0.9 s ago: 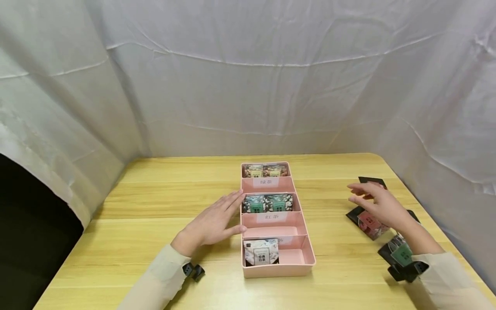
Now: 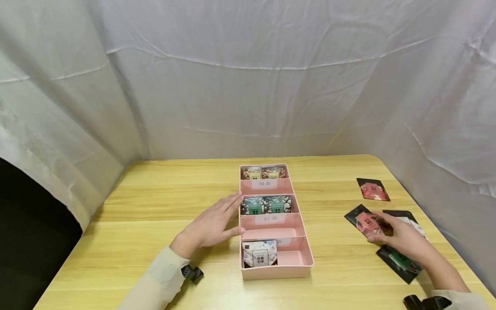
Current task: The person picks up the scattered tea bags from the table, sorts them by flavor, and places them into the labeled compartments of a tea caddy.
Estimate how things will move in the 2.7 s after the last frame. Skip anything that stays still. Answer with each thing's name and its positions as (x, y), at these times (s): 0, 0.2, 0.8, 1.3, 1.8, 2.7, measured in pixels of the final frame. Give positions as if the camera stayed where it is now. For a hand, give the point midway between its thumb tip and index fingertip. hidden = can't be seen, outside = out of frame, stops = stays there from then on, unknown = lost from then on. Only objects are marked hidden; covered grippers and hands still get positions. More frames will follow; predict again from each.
pinkish-red tea bag: (367, 222) (366, 223) (364, 220) (351, 221) (342, 208) (323, 196)
right hand: (370, 224) (370, 226) (366, 220) (354, 219) (354, 203) (329, 179)

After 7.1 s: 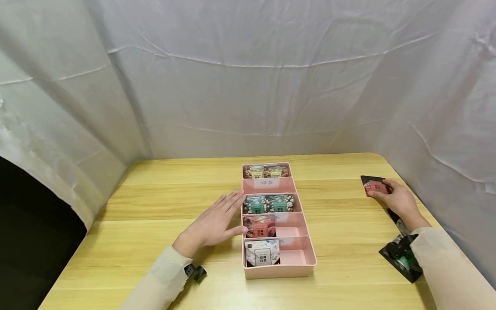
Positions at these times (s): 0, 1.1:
red tea bag: (376, 187) (362, 186)
right hand: (379, 185) (369, 181)

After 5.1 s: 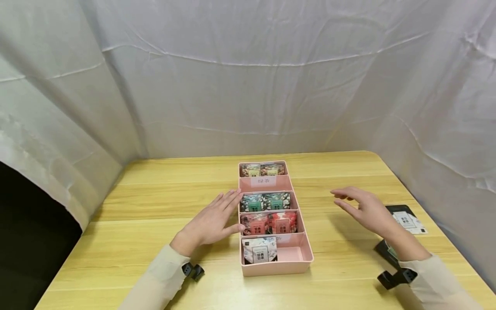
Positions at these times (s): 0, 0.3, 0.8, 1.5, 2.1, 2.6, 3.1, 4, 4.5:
white tea bag: (405, 220) (405, 220) (405, 220) (403, 219) (402, 221) (405, 220) (398, 213) (345, 212) (314, 224)
right hand: (335, 198) (356, 202) (394, 211) (420, 218) (413, 220) (413, 218) (412, 206) (355, 197) (319, 203)

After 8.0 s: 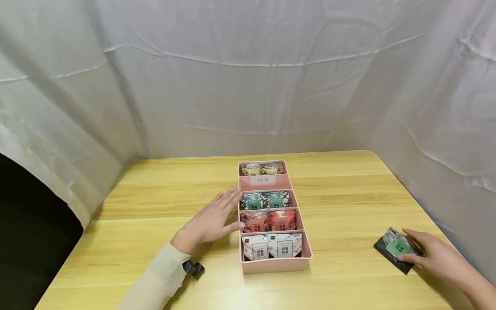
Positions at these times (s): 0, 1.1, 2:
green-label gray tea bag: (398, 249) (374, 219) (317, 182)
right hand: (401, 243) (381, 207) (323, 171)

